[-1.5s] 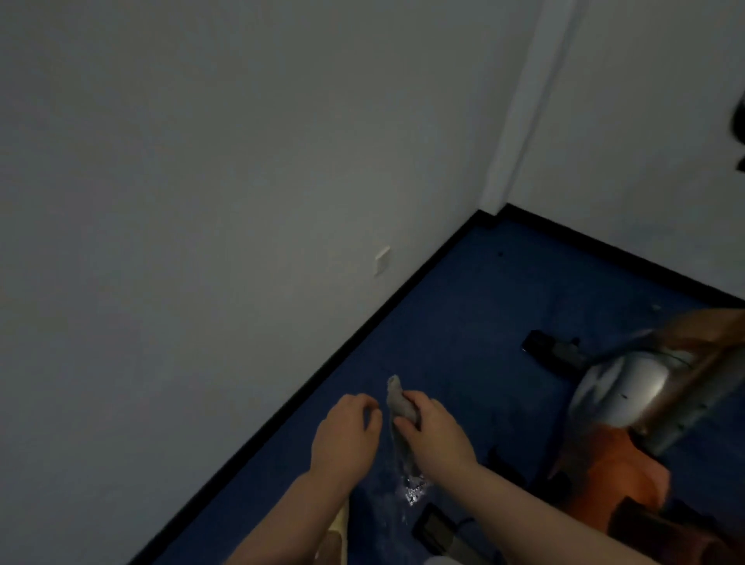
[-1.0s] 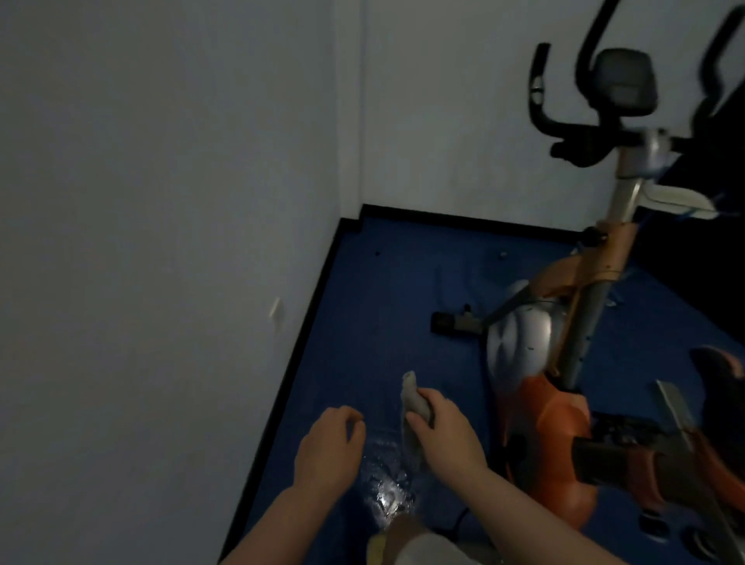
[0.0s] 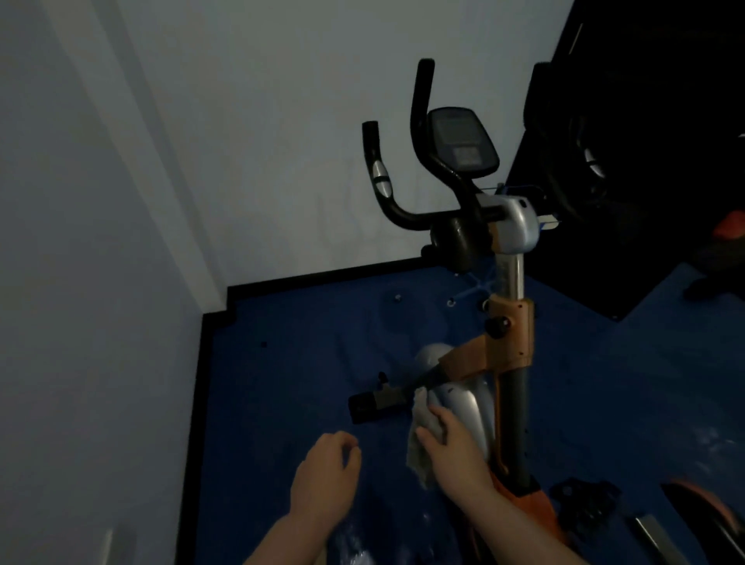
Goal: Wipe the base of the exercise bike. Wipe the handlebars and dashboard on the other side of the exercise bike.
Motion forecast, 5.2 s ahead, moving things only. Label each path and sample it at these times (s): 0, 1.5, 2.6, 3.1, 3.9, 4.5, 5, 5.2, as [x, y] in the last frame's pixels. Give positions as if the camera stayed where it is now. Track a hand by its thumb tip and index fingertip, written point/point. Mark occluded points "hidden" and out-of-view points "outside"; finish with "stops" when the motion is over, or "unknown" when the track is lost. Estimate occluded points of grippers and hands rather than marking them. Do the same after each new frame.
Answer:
gray rag: [423, 431] [447, 237] [463, 228] [472, 230] [479, 228] [429, 205] [439, 228] [476, 192]
left hand: [358, 441]/[360, 438] [430, 221]/[440, 212] [434, 219]/[444, 215] [437, 215]/[448, 215] [433, 214]/[445, 215] [410, 224]/[431, 224] [415, 222]/[436, 229] [444, 217]/[452, 213]
right hand: [417, 427]/[419, 406] [445, 238]/[445, 240] [462, 207]/[466, 216] [476, 215]/[478, 232] [483, 230]/[479, 216] [432, 206]/[431, 202] [440, 228]/[433, 227] [477, 198]/[476, 193]

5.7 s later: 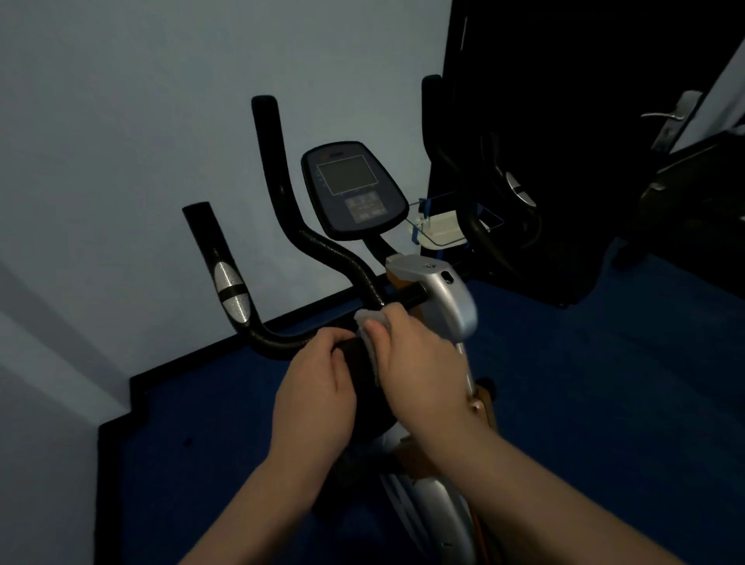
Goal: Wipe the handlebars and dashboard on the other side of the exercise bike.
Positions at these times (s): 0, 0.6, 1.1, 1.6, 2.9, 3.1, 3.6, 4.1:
gray rag: [368, 326] [381, 302] [369, 272] [340, 247] [290, 204] [279, 192] [274, 111] [261, 87]
left hand: [340, 345]/[363, 332] [344, 311]/[339, 296] [336, 316]/[341, 306] [340, 309]/[343, 299] [237, 210]/[235, 200] stops
right hand: [372, 319]/[379, 325] [370, 310]/[377, 306] [350, 267]/[364, 265] [328, 238]/[342, 238] [277, 204]/[291, 202] [269, 191]/[278, 185] [261, 89]/[272, 86] [249, 72]/[265, 62]

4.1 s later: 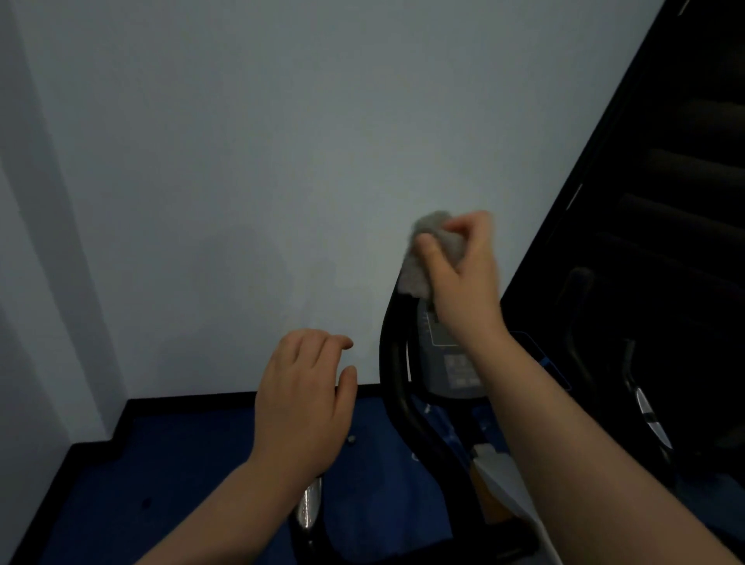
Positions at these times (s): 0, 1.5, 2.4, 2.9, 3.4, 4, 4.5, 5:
gray rag: [428, 252] [379, 383] [492, 514] [502, 544] [525, 534] outside outside [297, 545]
left hand: [345, 367]/[346, 349] [336, 364]/[341, 351] outside/[457, 529] outside/[447, 531] outside/[456, 562] [326, 542]/[350, 519] [317, 486]/[340, 481] [289, 409]/[319, 393]
right hand: [423, 235]/[444, 232] [367, 403]/[365, 388] [499, 523]/[481, 496] [522, 547]/[498, 519] [530, 512]/[512, 483] outside/[373, 535] [344, 562]/[343, 556] [312, 527]/[319, 540]

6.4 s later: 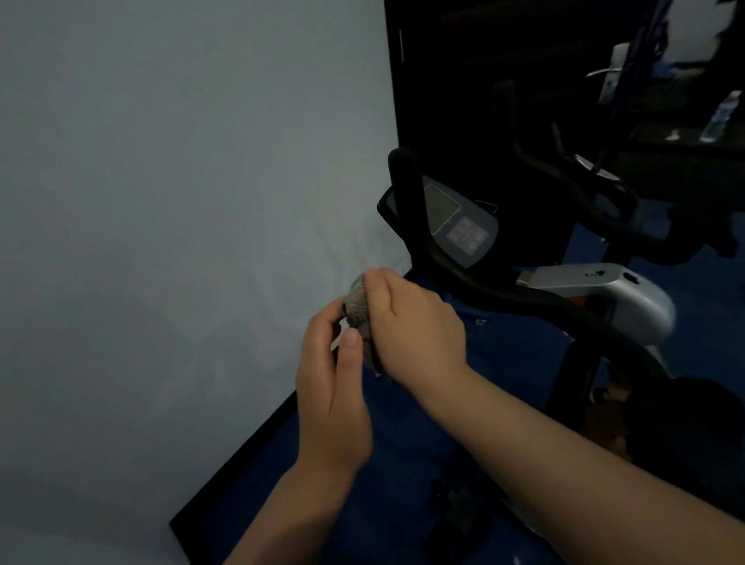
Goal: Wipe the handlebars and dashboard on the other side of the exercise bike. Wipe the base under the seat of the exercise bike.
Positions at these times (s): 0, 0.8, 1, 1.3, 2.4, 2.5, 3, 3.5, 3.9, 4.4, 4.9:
gray rag: [359, 310] [522, 406] [520, 387] [537, 421] [544, 409] [531, 404] [412, 354] [343, 303] [416, 346] [618, 564] outside
left hand: [350, 325]/[362, 294] [487, 358]/[483, 365] [486, 358]/[479, 367] [490, 359]/[481, 369] [486, 359]/[490, 359] [472, 354]/[483, 341] [378, 328]/[384, 281] [333, 340]/[352, 296] [361, 396]/[382, 360] [545, 549]/[578, 541] outside
right hand: [373, 272]/[364, 295] [526, 418]/[544, 378] [545, 379]/[542, 353] [510, 426]/[595, 393] [523, 415]/[565, 381] [486, 428]/[520, 385] [424, 352]/[422, 348] [349, 303]/[341, 285] [435, 374]/[431, 340] outside/[653, 559] outside

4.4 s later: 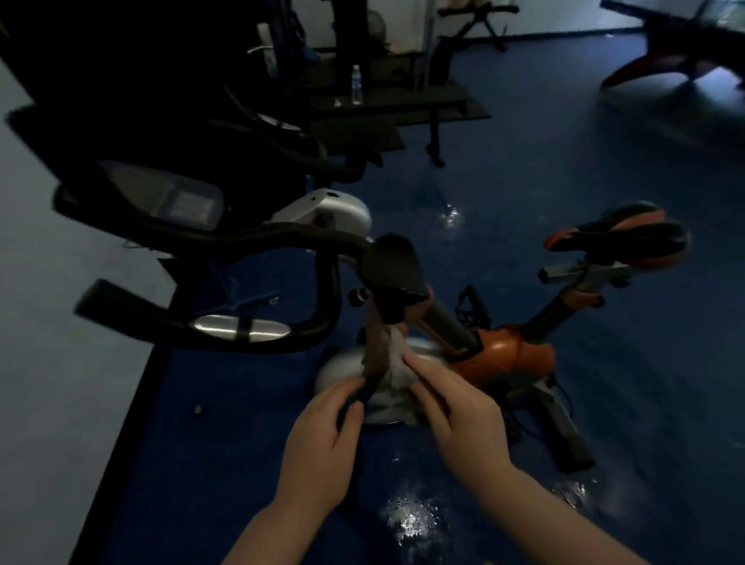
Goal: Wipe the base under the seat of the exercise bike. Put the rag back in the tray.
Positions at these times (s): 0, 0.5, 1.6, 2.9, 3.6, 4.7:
gray rag: [396, 370] [663, 444] outside [722, 221] [607, 151] [464, 149]
left hand: [361, 401]/[374, 377] [580, 411]/[590, 402] outside [683, 226]/[679, 227] [588, 170]/[585, 173] [460, 162]/[455, 163]
right hand: [414, 386]/[407, 352] [674, 455]/[663, 429] outside [725, 215]/[710, 219] [604, 145]/[594, 149] [459, 145]/[451, 150]

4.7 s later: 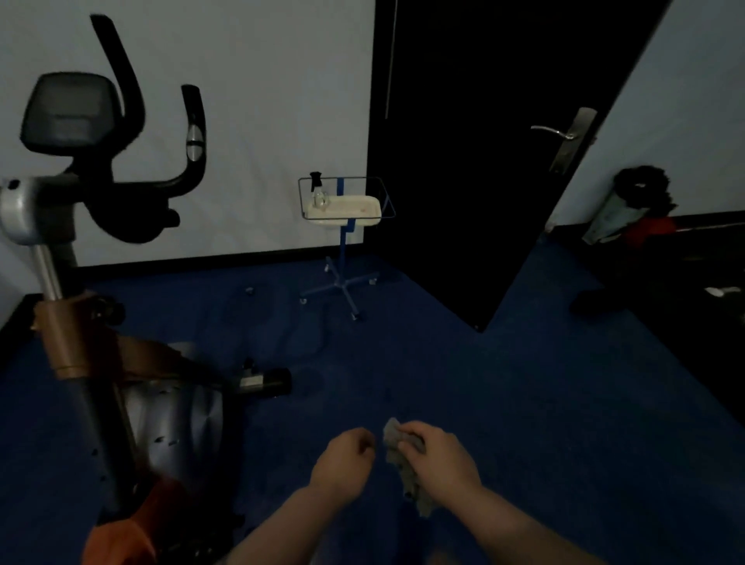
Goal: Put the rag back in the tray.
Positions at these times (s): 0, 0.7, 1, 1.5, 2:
gray rag: [403, 457] [399, 275] [382, 252] [358, 212] [362, 194]
left hand: [366, 447]/[378, 442] [353, 268]/[360, 265] [347, 245]/[352, 241] [326, 208]/[331, 208] [334, 186]/[338, 188]
right hand: [400, 438]/[396, 424] [396, 263]/[393, 259] [378, 240]/[375, 238] [355, 202]/[354, 201] [361, 190]/[358, 190]

